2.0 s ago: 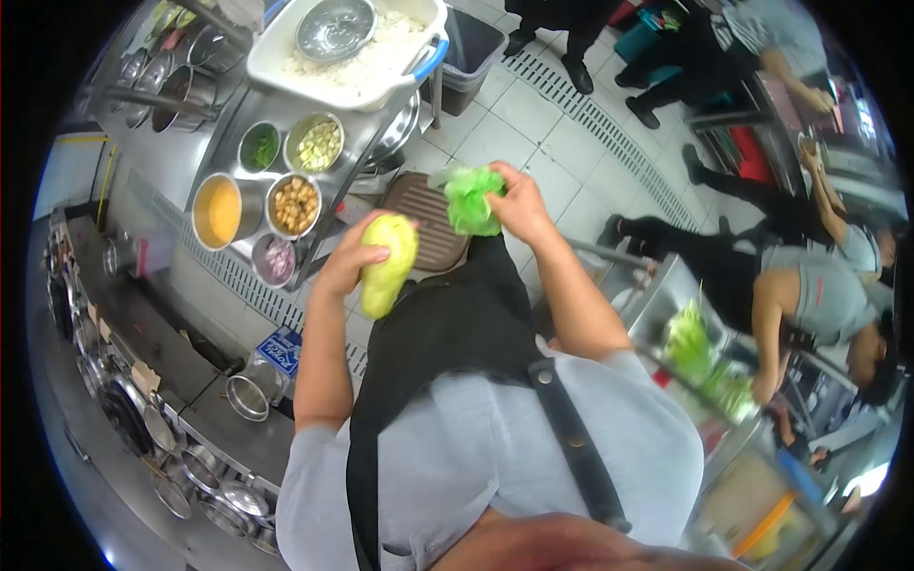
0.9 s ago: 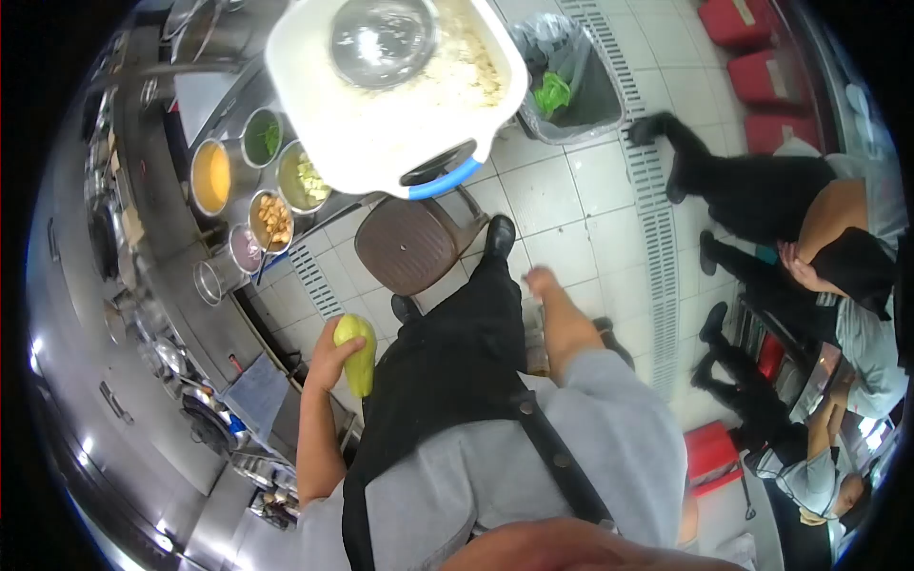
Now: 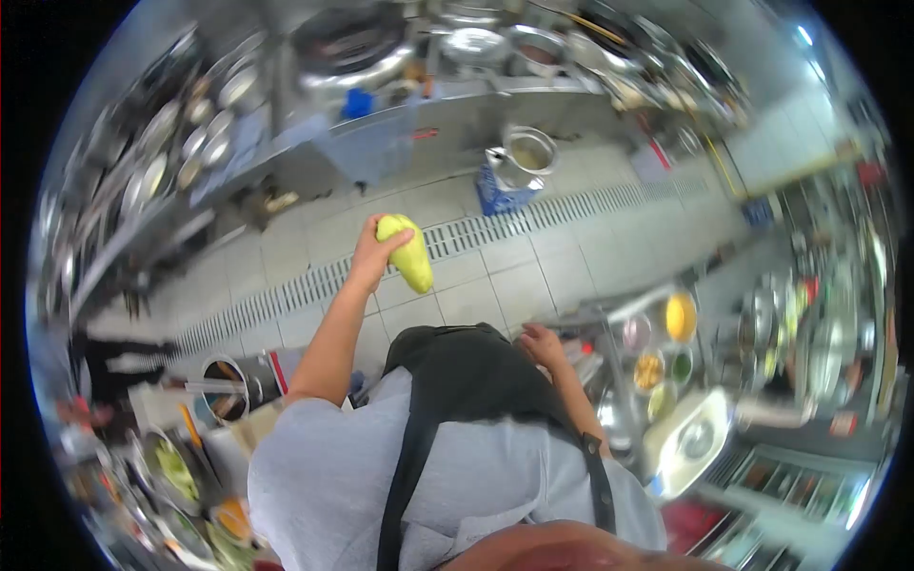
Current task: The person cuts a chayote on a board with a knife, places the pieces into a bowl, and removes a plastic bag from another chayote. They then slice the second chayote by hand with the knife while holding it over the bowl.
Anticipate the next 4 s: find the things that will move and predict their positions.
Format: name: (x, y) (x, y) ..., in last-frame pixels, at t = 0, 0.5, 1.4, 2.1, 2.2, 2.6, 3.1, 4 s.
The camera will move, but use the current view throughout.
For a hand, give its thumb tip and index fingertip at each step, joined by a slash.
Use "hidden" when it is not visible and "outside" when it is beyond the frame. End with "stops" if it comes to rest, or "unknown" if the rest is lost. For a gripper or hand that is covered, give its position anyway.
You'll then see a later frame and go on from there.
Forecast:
pale green chayote: (407, 253) (320, 265) (259, 364) (290, 430) (288, 434) (287, 458) (280, 460) (279, 462)
orange-handled knife: (193, 428) (193, 428) (193, 428) (193, 428) (193, 428) (203, 457) (232, 435) (266, 447)
left hand: (409, 231)/(396, 219) (291, 253)/(290, 265) (272, 360)/(264, 364) (284, 417)/(295, 443) (276, 422)/(292, 445) (271, 451)/(298, 460) (269, 463)/(293, 453) (267, 461)/(291, 460)
right hand: (518, 339)/(521, 326) (418, 236)/(417, 229) (240, 361)/(226, 372) (217, 423)/(221, 431) (219, 432)/(220, 441) (207, 447)/(201, 457) (223, 428)/(225, 432) (247, 423)/(242, 425)

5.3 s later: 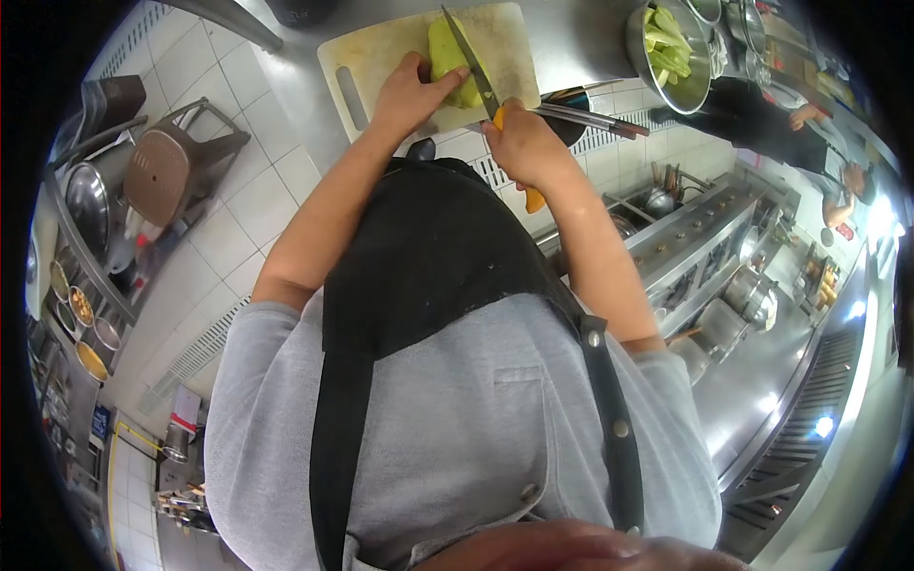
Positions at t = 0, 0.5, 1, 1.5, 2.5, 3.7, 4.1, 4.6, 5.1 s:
pale green chayote: (456, 63) (458, 61) (464, 71) (464, 71) (464, 71) (448, 73) (453, 82) (463, 84) (466, 82)
orange-handled knife: (484, 89) (487, 90) (496, 94) (486, 91) (476, 101) (465, 104) (484, 91) (478, 88) (476, 96)
left hand: (465, 73)/(428, 80) (467, 71)/(432, 72) outside (516, 11)/(511, 2) (532, 24)/(518, 10) (454, 68)/(408, 36) (455, 95)/(415, 58) (467, 103)/(444, 72) (444, 60)/(415, 46)
right hand: (487, 123)/(509, 120) (486, 119)/(512, 117) (497, 111)/(518, 109) (491, 109)/(508, 107) (485, 123)/(497, 119) (484, 146)/(495, 136) (499, 124)/(511, 106) (498, 126)/(499, 112) (494, 136)/(504, 123)

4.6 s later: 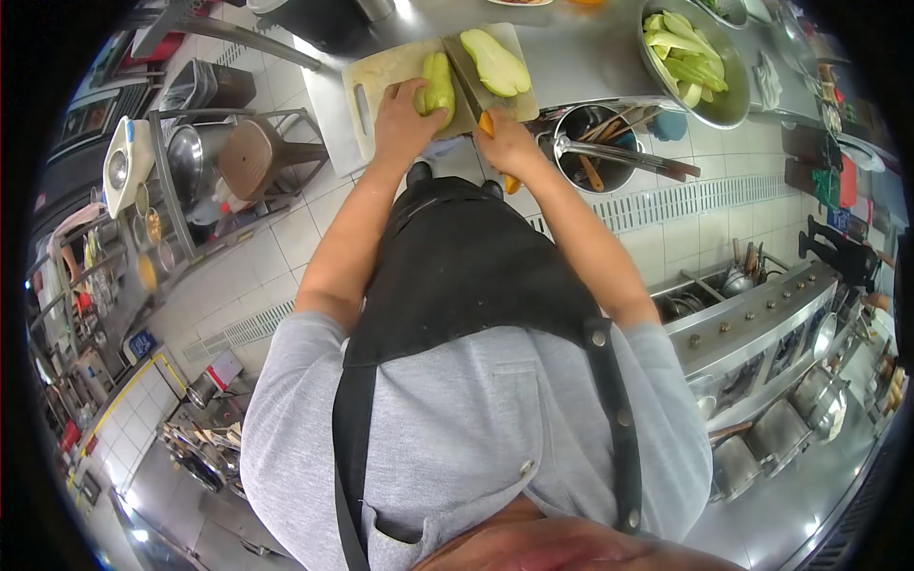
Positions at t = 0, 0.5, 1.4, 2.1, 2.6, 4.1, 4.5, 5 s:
pale green chayote: (437, 90) (435, 87) (435, 87) (434, 79) (480, 48) hidden hidden hidden
pale green chayote half: (494, 63) (494, 63) (494, 63) (494, 63) (494, 63) (423, 65) (447, 60) (442, 60)
orange-handled knife: (474, 103) (457, 104) (455, 115) (508, 183) (517, 120) (485, 99) (518, 86) (470, 76)
left hand: (446, 109)/(425, 83) (415, 69)/(398, 62) (497, 24)/outside (444, 107)/(416, 65) (491, 76)/(457, 31) (427, 80)/(396, 72) (453, 84)/(434, 63) (401, 39)/(386, 48)
right hand: (478, 131)/(488, 121) (458, 133)/(476, 124) (449, 133)/(470, 130) (508, 203)/(520, 220) (512, 135)/(525, 145) (499, 125)/(502, 113) (521, 114)/(525, 110) (486, 104)/(497, 94)

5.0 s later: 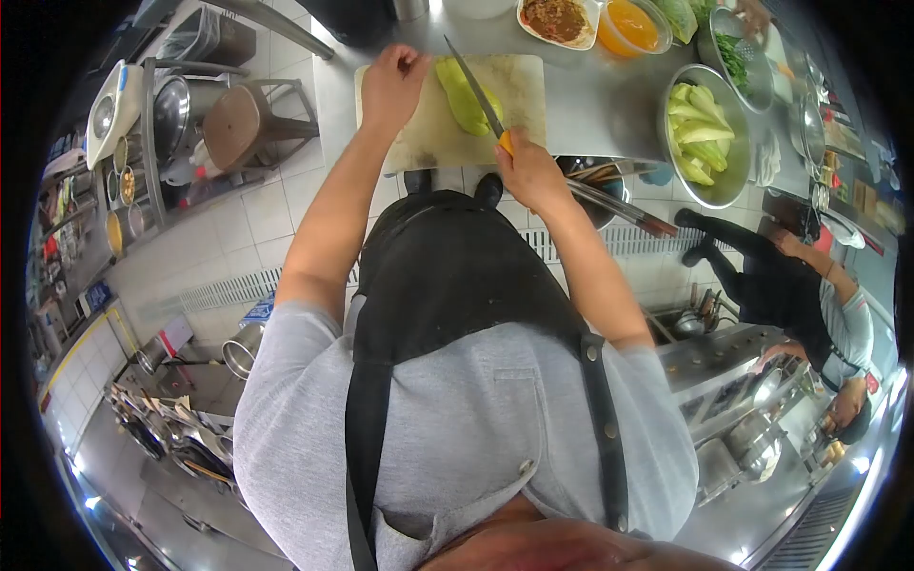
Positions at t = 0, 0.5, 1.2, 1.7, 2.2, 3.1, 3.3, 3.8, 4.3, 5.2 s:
pale green chayote half: (467, 96) (467, 96) (467, 96) (475, 80) (512, 95) (722, 139) (722, 139) (722, 139) hidden hidden
orange-handled knife: (490, 114) (490, 116) (485, 121) (529, 134) (547, 154) (737, 216) (743, 211) (714, 219) (715, 247) (520, 132)
cream plastic cutting board: (451, 113) (451, 113) (451, 113) (451, 113) (451, 113) (451, 113) (446, 105) (548, 123) (571, 100) (619, 123)
large steel bowl of chayote pieces: (706, 137) (706, 137) (706, 137) (706, 137) (706, 137) (706, 137) (708, 137) (695, 143) (660, 167) (382, 122)
left hand: (430, 58)/(411, 62) (518, 34)/(507, 26) (506, 42)/(493, 16) (494, 107)/(448, 69) (503, 124)/(488, 80) (493, 89)/(469, 54) (413, 122)/(376, 93) (509, 137)/(480, 100) (572, 116)/(545, 96) (313, 149)/(291, 127)
right hand: (499, 149)/(511, 139) (498, 144)/(511, 137) (487, 141)/(504, 138) (535, 159)/(546, 171) (543, 165)/(552, 174) (707, 220)/(710, 220) (721, 193)/(724, 204) (698, 202)/(706, 199) (683, 241)/(696, 230) (497, 164)/(497, 171)

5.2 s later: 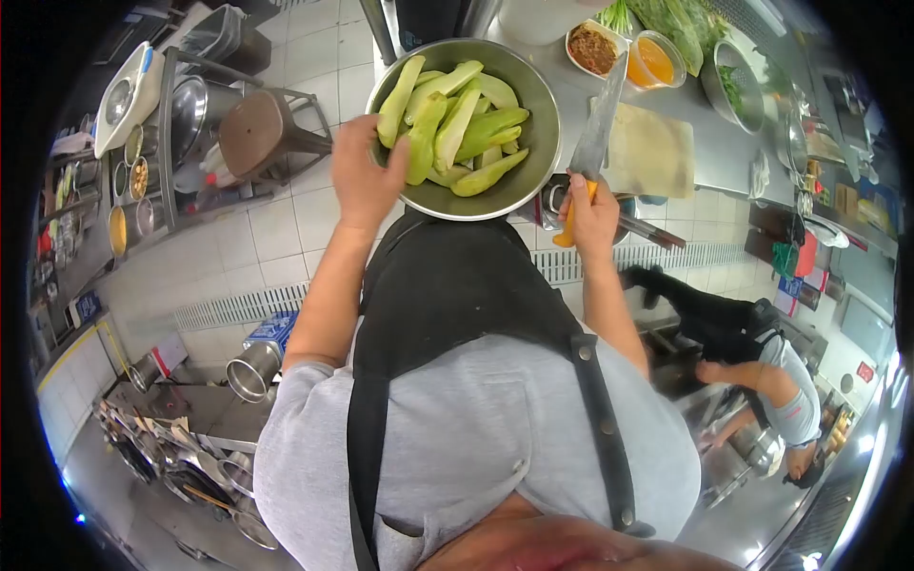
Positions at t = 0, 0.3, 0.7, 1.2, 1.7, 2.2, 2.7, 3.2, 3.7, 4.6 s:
orange-handled knife: (591, 150) (560, 132) (554, 123) (551, 82) (516, 93) (475, 117) (456, 122) (439, 146) (436, 152) (456, 144)
pale green chayote wedge: (457, 128) (470, 108) (497, 134) (498, 133) (481, 140) (473, 131) (471, 133) (465, 127) (463, 131) (486, 125)
left hand: (406, 140)/(381, 116) (468, 155)/(470, 114) (479, 161)/(493, 123) (463, 121)/(490, 103) (417, 117)/(482, 102) (396, 130)/(460, 102) (427, 103)/(481, 85) (432, 118)/(469, 101) (430, 118)/(460, 106) (410, 120)/(428, 107)
right hand: (573, 175)/(568, 182) (552, 166)/(552, 168) (559, 157)/(558, 152) (530, 120)/(548, 96) (489, 140)/(498, 115) (458, 177)/(476, 134) (457, 200)/(469, 146) (448, 200)/(464, 154) (444, 189)/(456, 159) (467, 180)/(488, 158)

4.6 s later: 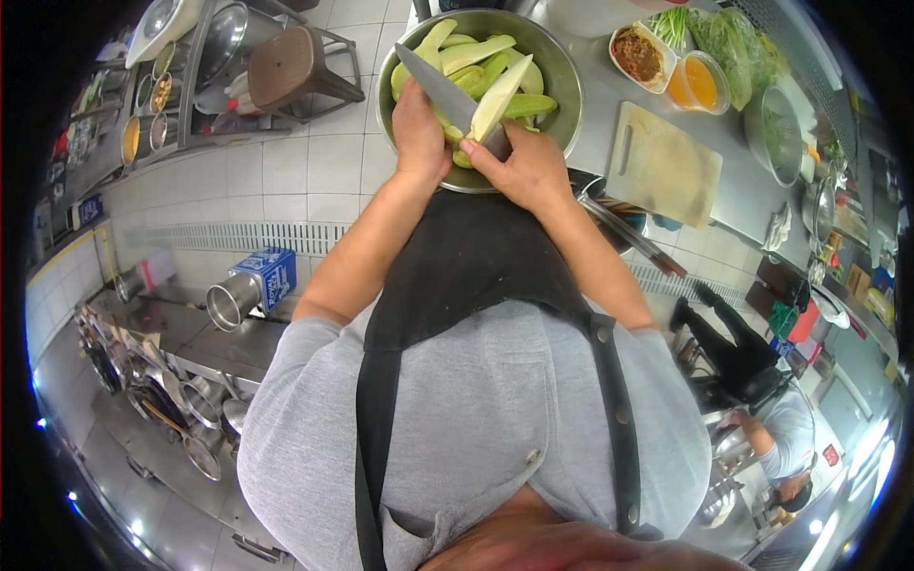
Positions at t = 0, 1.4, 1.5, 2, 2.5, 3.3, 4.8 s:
orange-handled knife: (463, 110) (520, 78) (525, 73) (498, 82) (471, 85) (457, 90) (528, 93)
pale green chayote wedge: hidden (467, 99) (472, 100) (479, 101) (490, 99) (494, 84) hidden
left hand: (421, 77)/(444, 69) (437, 67)/(480, 55) (436, 62)/(491, 54) (412, 63)/(484, 67) (401, 67)/(493, 67) (410, 67)/(488, 58) (446, 102)/(431, 74)
right hand: (463, 147)/(495, 132) (493, 110)/(514, 96) (486, 105)/(514, 87) (469, 117)/(492, 107) (460, 130)/(479, 131) (456, 135)/(469, 130) (522, 132)/(561, 104)

